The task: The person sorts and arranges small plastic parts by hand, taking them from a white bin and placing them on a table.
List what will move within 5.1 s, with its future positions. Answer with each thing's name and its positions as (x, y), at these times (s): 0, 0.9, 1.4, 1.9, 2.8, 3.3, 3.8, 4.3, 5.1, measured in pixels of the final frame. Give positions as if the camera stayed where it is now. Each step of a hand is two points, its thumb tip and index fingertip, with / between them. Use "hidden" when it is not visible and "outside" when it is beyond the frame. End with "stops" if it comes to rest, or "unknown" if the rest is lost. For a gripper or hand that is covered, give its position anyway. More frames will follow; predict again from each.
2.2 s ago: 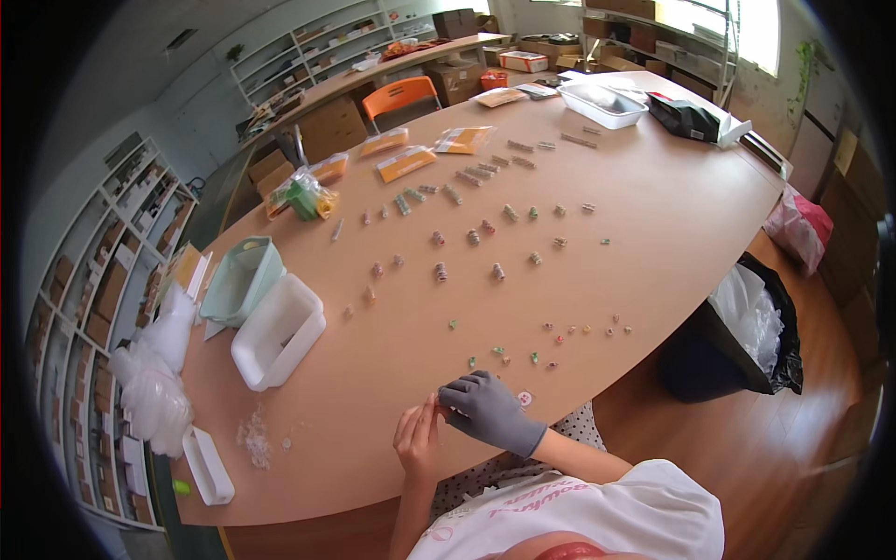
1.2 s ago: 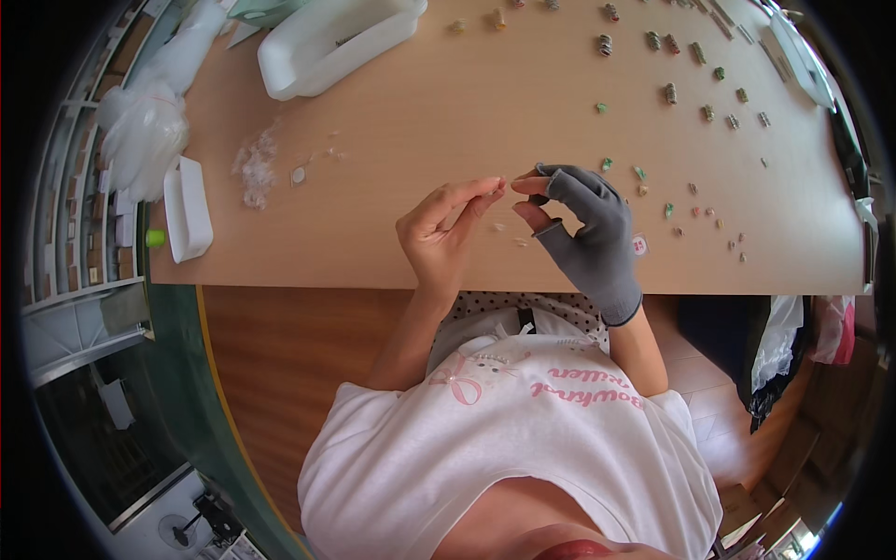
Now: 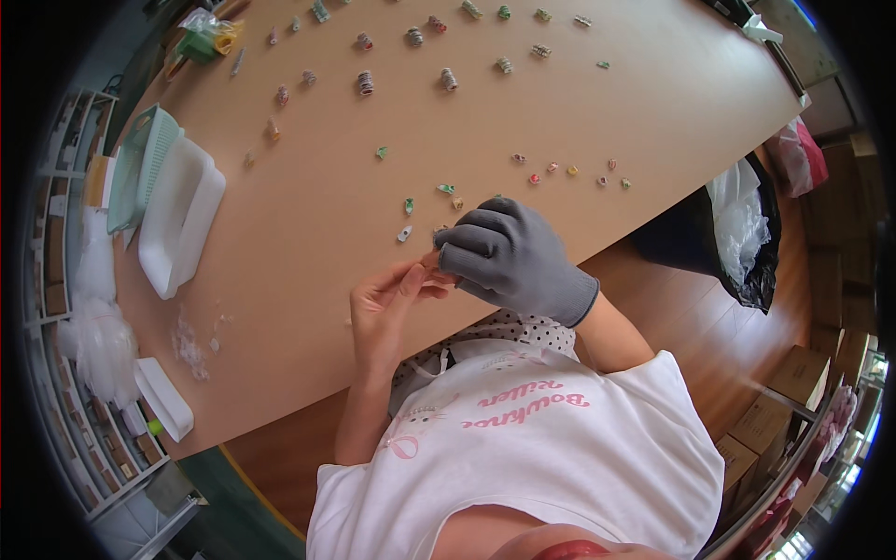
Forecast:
small yellowish plastic part: (428, 265) (564, 70) (550, 78) (260, 159) hidden hidden hidden hidden hidden
small green and white plastic part: (381, 153) (381, 153) (381, 153) (384, 149) (391, 144) (380, 148) (373, 138) (363, 139) (383, 151)
left hand: (418, 270)/(432, 258) (357, 300)/(342, 284) (255, 306)/(232, 291) (238, 304)/(230, 298) (335, 261)/(328, 253) (382, 159)/(374, 138) (384, 151)/(374, 132) (366, 137)/(364, 123) (376, 155)/(382, 137)
right hand: (456, 274)/(450, 261) (572, 74)/(571, 67) (555, 78)/(552, 69) (272, 159)/(266, 152) (410, 141)/(395, 133) (401, 144)/(402, 138) (391, 140)/(392, 130) (379, 131)/(381, 120) (405, 159)/(396, 143)

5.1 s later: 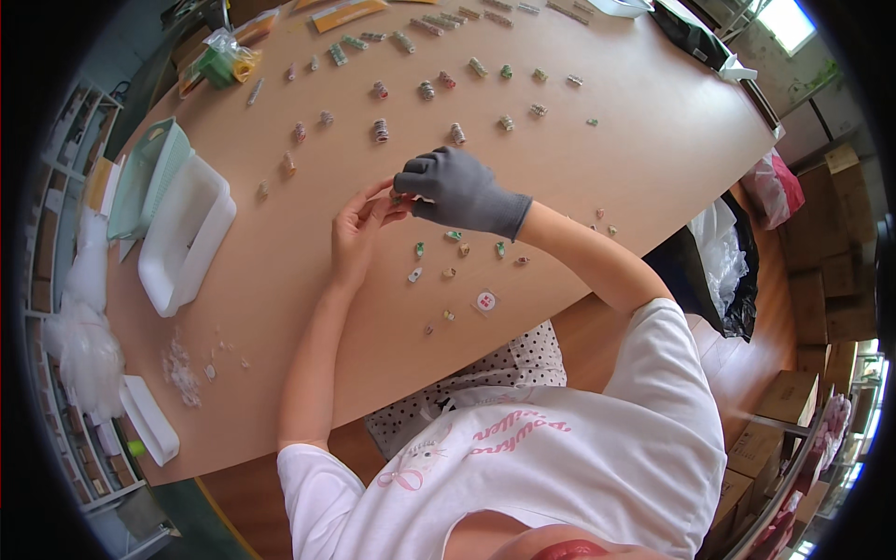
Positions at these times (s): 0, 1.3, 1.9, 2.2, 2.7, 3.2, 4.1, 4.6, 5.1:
small green and white plastic part: (396, 195) (436, 203) (419, 232) (421, 239) (456, 232) (446, 249) (520, 92) (507, 75) hidden
left hand: (388, 199)/(393, 182) (432, 217)/(439, 197) (412, 245)/(416, 223) (415, 255)/(422, 230) (439, 234)/(453, 220) (450, 257)/(457, 233) (430, 237)/(431, 209) (420, 271)/(410, 239) (421, 255)/(420, 242)
right hand: (415, 204)/(407, 189) (447, 192)/(447, 227) (433, 223)/(428, 265) (438, 229)/(423, 269) (472, 220)/(463, 252) (466, 234)/(458, 270) (525, 97)/(525, 86) (516, 82)/(512, 65) (456, 241)/(448, 230)

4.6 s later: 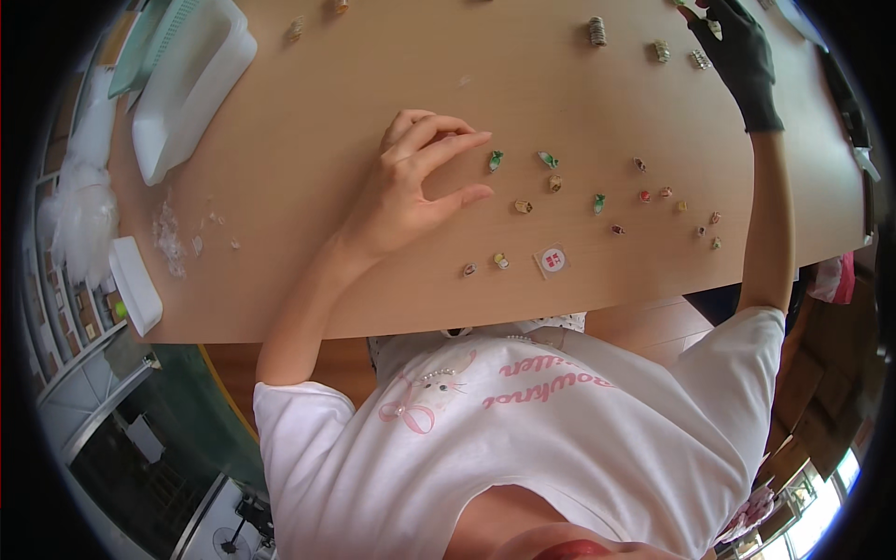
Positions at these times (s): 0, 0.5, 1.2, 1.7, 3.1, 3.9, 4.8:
small green and white plastic part: (494, 161) (494, 155) (510, 149) hidden (466, 132) (458, 119) (471, 191)
small green and white plastic part: (547, 160) hidden hidden hidden (541, 139) (463, 122) hidden
left hand: (482, 187)/(483, 142) (489, 164)/(494, 148) (480, 157)/(505, 134) (458, 145)/(479, 123) (495, 138)/(506, 101) (447, 101)/(480, 83) (428, 163)/(465, 172)
right hand: (686, 19)/outside (543, 167)/(538, 150) (518, 166)/(522, 162) (478, 166)/(510, 162) (556, 149)/(564, 140) (539, 116)/(535, 104) (486, 196)/(521, 187)

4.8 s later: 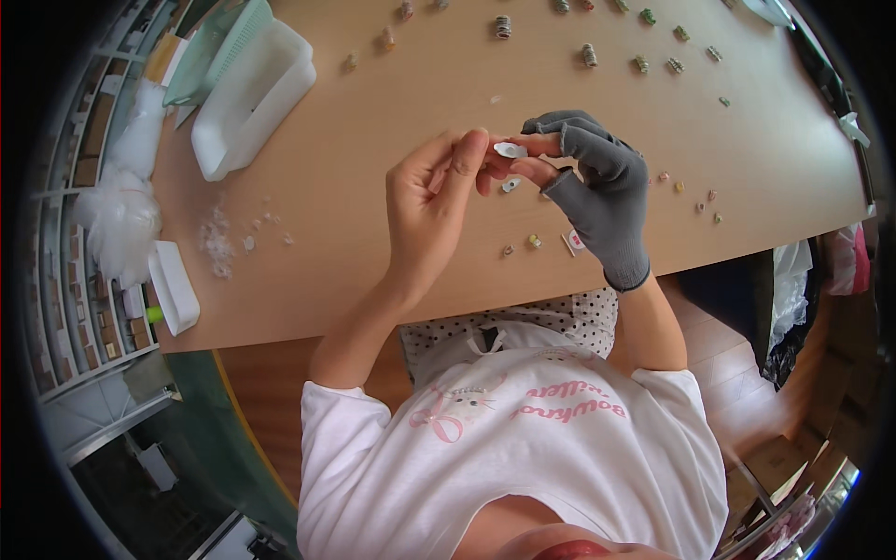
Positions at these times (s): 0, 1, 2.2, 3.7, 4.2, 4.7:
small green and white plastic part: (510, 150) (519, 173) (514, 160) (534, 152) (588, 170) (717, 101)
small green and white plastic part: hidden (525, 190) (526, 185) (536, 157) (590, 172) (718, 103)
left hand: (476, 136)/(502, 150) (496, 170)/(498, 169) (484, 159)/(508, 169) (521, 155)/(532, 140) (560, 165)/(569, 151) (484, 177)/(494, 160)
right hand: (519, 170)/(545, 160) (523, 189)/(510, 167) (504, 168)/(520, 152) (555, 184)/(561, 160) (584, 192)/(596, 169) (725, 109)/(724, 97)

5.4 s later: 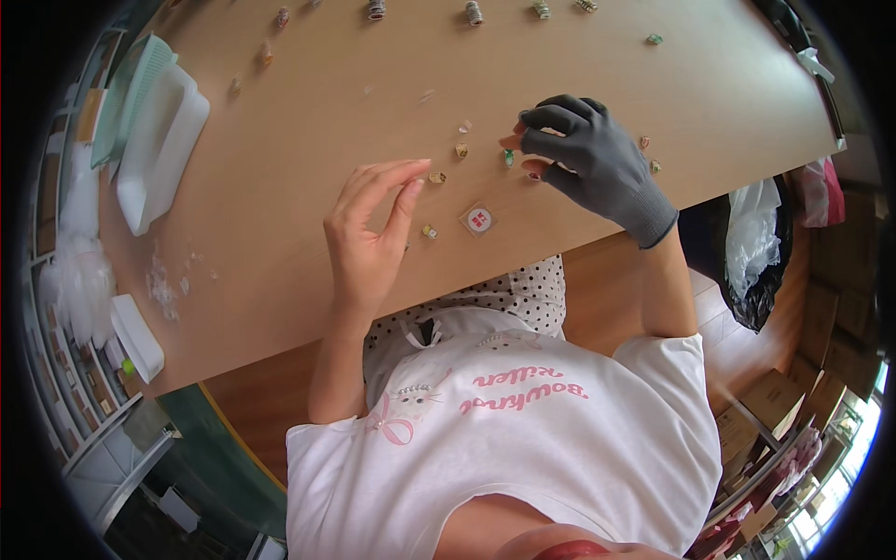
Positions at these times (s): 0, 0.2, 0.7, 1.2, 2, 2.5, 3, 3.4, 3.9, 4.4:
small green and white plastic part: (508, 157) (507, 156) (483, 153) (458, 162) (433, 176) (447, 189) (460, 194) (406, 217) (374, 284) (388, 284)
small clear square with pink and white label: (477, 220) (477, 220) (477, 220) (477, 220) (477, 220) (477, 220) (477, 220) (477, 220) (512, 270) (411, 291)
left hand: (411, 182)/(419, 166) (435, 186)/(443, 170) (483, 184)/(477, 142) (452, 178)/(446, 149) (424, 186)/(425, 154) (439, 193)/(434, 169) (456, 202)/(445, 184) (397, 225)/(388, 219) (378, 291)/(360, 274) (388, 292)/(374, 284)
right hand: (534, 165)/(523, 144) (526, 169)/(523, 158) (498, 179)/(500, 159) (467, 161)/(469, 158) (461, 179)/(452, 169) (469, 179)/(453, 177) (479, 187)/(466, 191) (495, 219)/(494, 188) (530, 273)/(524, 259) (416, 286)/(432, 288)

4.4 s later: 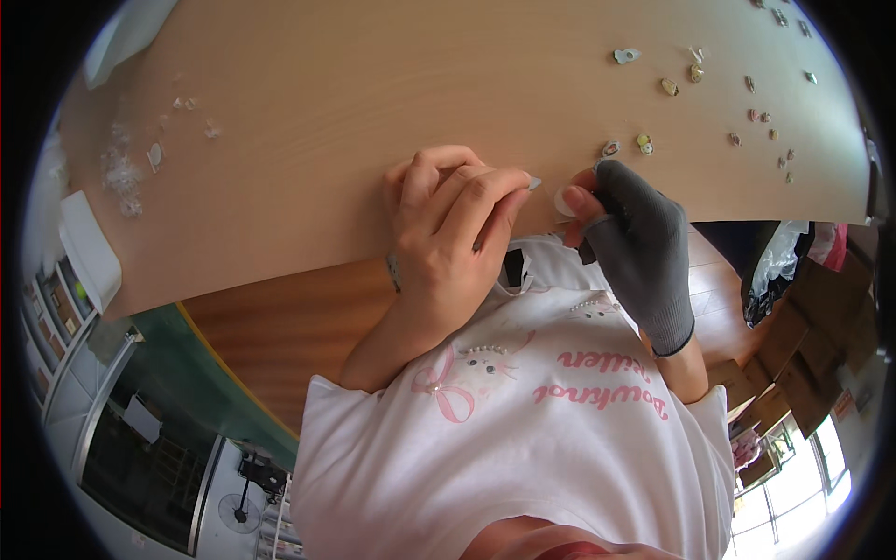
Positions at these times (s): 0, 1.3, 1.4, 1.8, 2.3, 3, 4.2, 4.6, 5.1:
small green and white plastic part: (532, 182) (541, 202) (542, 202) (479, 180) (710, 96) (818, 83) stops
small clear square with pink and white label: (567, 202) (561, 204) (572, 203) (512, 110) (523, 104) stops
small pink plastic part: (764, 118) (764, 118) (764, 118) (764, 118) (764, 118) (764, 118) (713, 78) (710, 73) (718, 81)
small dark purple plastic part: (749, 83) (749, 83) (749, 83) (749, 83) (749, 83) (749, 83) (749, 83) (748, 82) (770, 114)
left hand: (516, 191)/(517, 177) (510, 206)/(520, 193) (513, 203)/(520, 191) (462, 192)/(440, 177) (690, 212)/(696, 179) (669, 138)/(681, 133) (713, 91)/(718, 61) (714, 82)/(715, 46) (729, 93)/(720, 83)
right hand: (569, 195)/(580, 203) (568, 205)/(582, 207) (579, 203)/(586, 206) (545, 165)/(534, 105) (754, 171)/(775, 168) (766, 101)/(775, 84) (735, 100)/(736, 74) (729, 91)/(739, 81) (739, 115)/(749, 107)

